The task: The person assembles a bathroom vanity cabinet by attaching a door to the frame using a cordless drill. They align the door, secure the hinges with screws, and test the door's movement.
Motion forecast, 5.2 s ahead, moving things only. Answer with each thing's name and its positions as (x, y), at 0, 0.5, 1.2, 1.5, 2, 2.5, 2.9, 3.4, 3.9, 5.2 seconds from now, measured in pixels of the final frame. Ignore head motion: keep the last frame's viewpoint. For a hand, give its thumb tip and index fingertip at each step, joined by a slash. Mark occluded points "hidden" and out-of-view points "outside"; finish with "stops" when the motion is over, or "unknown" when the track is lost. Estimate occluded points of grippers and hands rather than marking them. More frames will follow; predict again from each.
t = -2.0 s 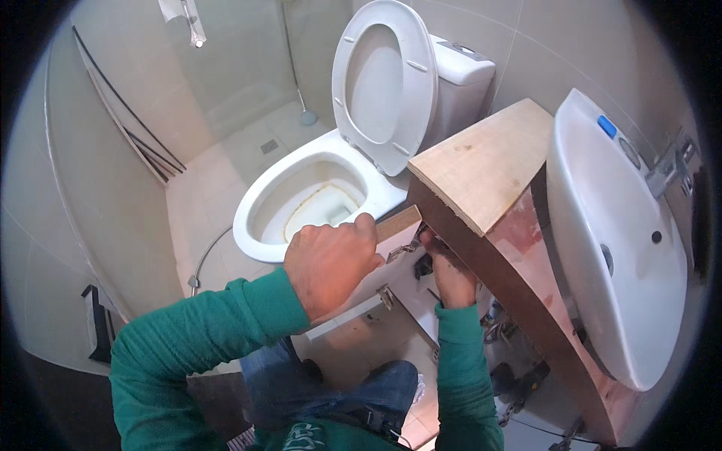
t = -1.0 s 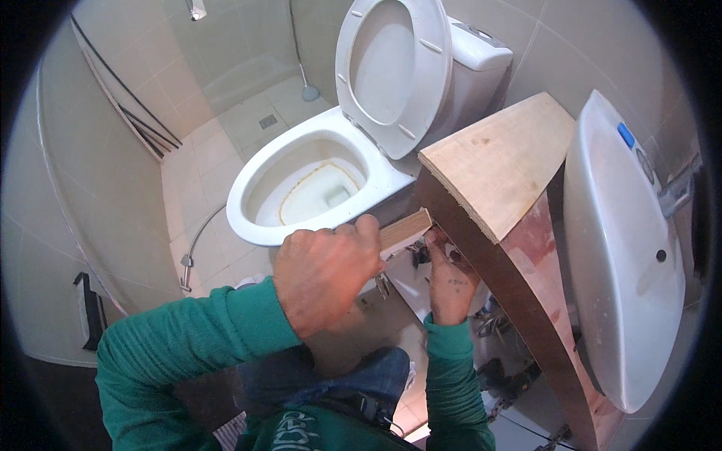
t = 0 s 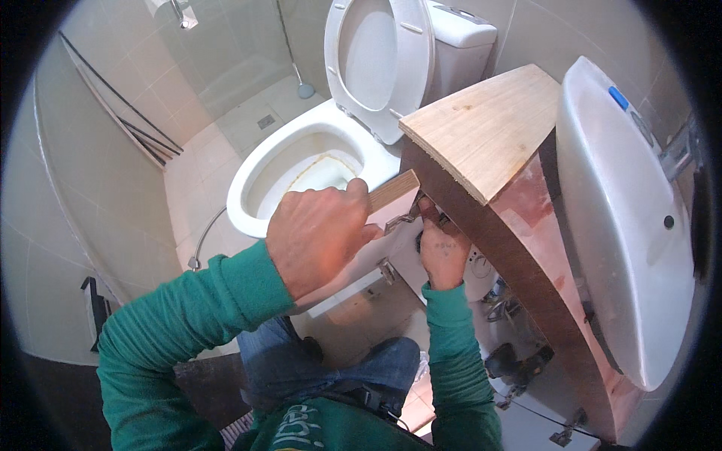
white cabinet door with wood edge: (344, 276) (336, 281) (326, 286) (319, 291) (374, 207) (317, 273) (338, 280) (330, 274) (316, 280) (312, 279)
gray and yellow cordless drill: (519, 366) (519, 366) (519, 366) (519, 366) (519, 366) (519, 366) (519, 366) (525, 370) (474, 396) (437, 329)
left hand: (378, 234)/(346, 210) (376, 232)/(345, 211) (373, 230)/(344, 209) (373, 230)/(347, 210) (369, 228)/(347, 204) (365, 215)/(343, 194) (353, 210)/(341, 162) (370, 210)/(348, 170) (372, 212)/(343, 189) (370, 208)/(344, 187)
right hand: (418, 206)/(441, 194) (423, 203)/(433, 193) (422, 207)/(434, 198) (422, 208)/(438, 197) (425, 211)/(439, 202) (456, 245)/(468, 229) (482, 376)/(495, 386) (521, 355)/(528, 356) (481, 371)/(492, 364) (420, 308)/(429, 288)

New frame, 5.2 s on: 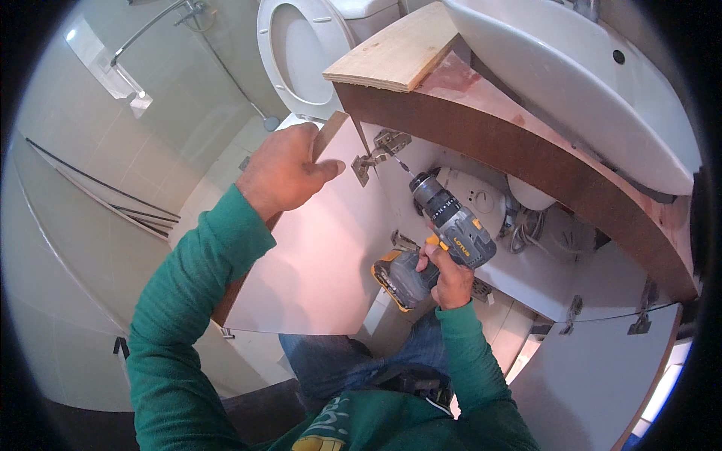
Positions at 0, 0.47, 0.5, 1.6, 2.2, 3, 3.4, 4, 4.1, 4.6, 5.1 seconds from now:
gray and yellow cordless drill: (440, 239) (447, 238) (448, 239) (453, 241) (448, 237) (469, 228) (468, 226) (475, 215) (474, 216) (471, 217) (471, 210)
right hand: (431, 248)/(433, 229) (431, 243)/(431, 227) (431, 244)/(432, 228) (437, 246)/(439, 232) (434, 245)/(435, 225) (450, 232)/(450, 215) (446, 234)/(447, 220) (456, 220)/(454, 207) stops

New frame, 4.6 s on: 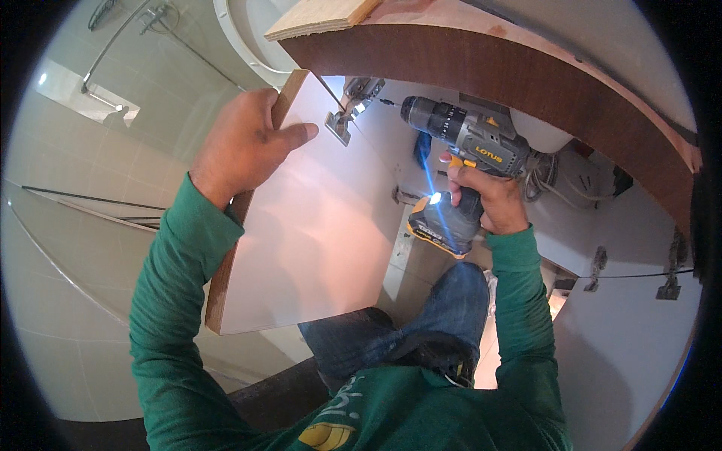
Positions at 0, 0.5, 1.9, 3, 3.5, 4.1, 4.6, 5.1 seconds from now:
white cabinet door with wood edge: (307, 220) (308, 220) (308, 214) (307, 205) (301, 207) (301, 207) (301, 207) (305, 220)
gray and yellow cordless drill: (469, 162) (469, 153) (477, 149) (577, 256) (587, 228) stops
left hand: (308, 128)/(276, 128) (309, 128)/(275, 129) (315, 128)/(276, 127) (285, 202)/(250, 136) (407, 317)/(411, 303) (385, 310)/(379, 305) (374, 312)/(364, 316) (351, 301)/(344, 294)
right hand: (457, 170)/(450, 156) (459, 165)/(453, 150) (461, 159)/(457, 140) (564, 245)/(578, 250) (581, 214)/(589, 215) (488, 252)/(501, 241) (413, 208)/(420, 202) (411, 200)/(414, 195)

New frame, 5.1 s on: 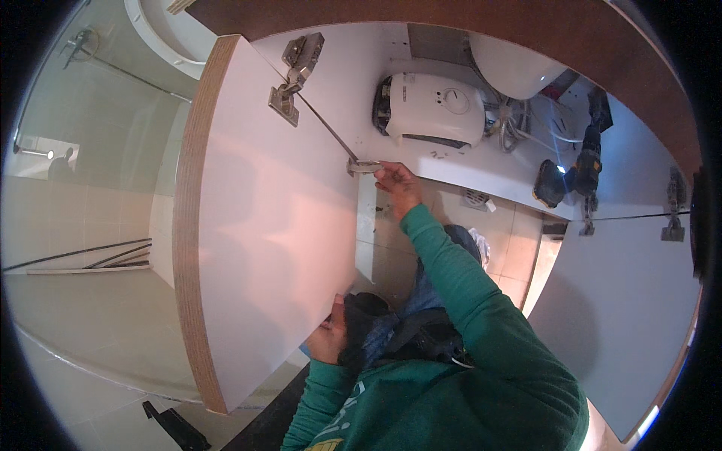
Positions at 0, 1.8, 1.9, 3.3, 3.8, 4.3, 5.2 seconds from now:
white cabinet door with wood edge: (269, 220) (261, 211) (261, 212) (274, 214) (282, 215) (284, 218) (269, 214)
left hand: (340, 297)/(330, 291) (337, 289)/(312, 277) (337, 288)/(311, 276) (333, 290)/(322, 283) (331, 289)/(319, 282) (335, 295)/(325, 287) (332, 294)/(320, 288)
right hand: (379, 172)/(380, 165) (401, 153)/(398, 151) (396, 150)/(393, 148) (376, 146)/(373, 142) (372, 146)/(368, 132) (375, 149)/(375, 138) (377, 153)/(378, 147)

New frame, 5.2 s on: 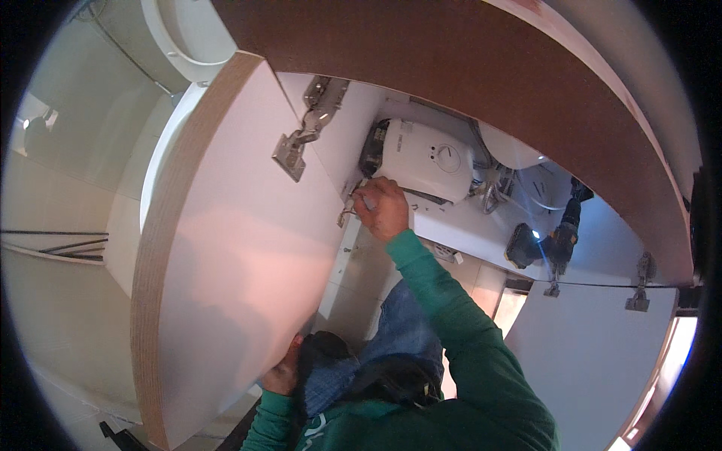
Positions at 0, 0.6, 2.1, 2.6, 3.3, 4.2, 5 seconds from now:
white cabinet door with wood edge: (239, 248) (228, 248) (222, 249) (225, 251) (227, 246) (223, 254) (219, 251)
gray and yellow cordless drill: (548, 244) (548, 244) (548, 244) (548, 244) (548, 244) (548, 246) (425, 253)
left hand: (299, 340)/(287, 332) (300, 338)/(282, 330) (303, 333)/(281, 322) (305, 333)/(282, 323) (302, 331)/(282, 321) (297, 332)/(268, 316) (297, 331)/(274, 317)
right hand: (360, 199)/(361, 193) (353, 196)/(352, 190) (348, 192)/(347, 190) (346, 194)/(344, 188) (394, 246)/(397, 234) (537, 241)/(544, 240) (429, 244)/(419, 246)

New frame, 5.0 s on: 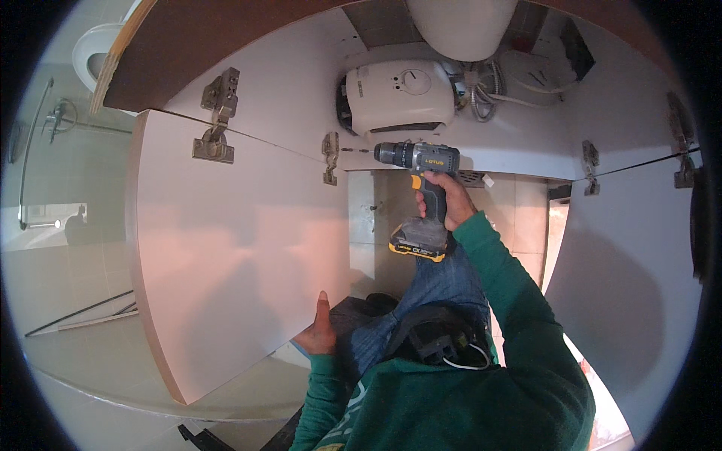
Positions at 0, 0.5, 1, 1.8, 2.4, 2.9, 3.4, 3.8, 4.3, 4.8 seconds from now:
gray and yellow cordless drill: (424, 184) (421, 180) (415, 182) (415, 184) (416, 176) (416, 173) (416, 172) (417, 171) (418, 163) (416, 161)
right hand: (428, 173)/(421, 179) (424, 180)/(418, 177) (413, 182)/(406, 182) (414, 183)/(407, 183) (413, 176)/(401, 173) (415, 177)/(404, 175) (416, 176)/(405, 173) (413, 173)/(404, 173) (413, 173)/(408, 161) (411, 167)/(403, 162)

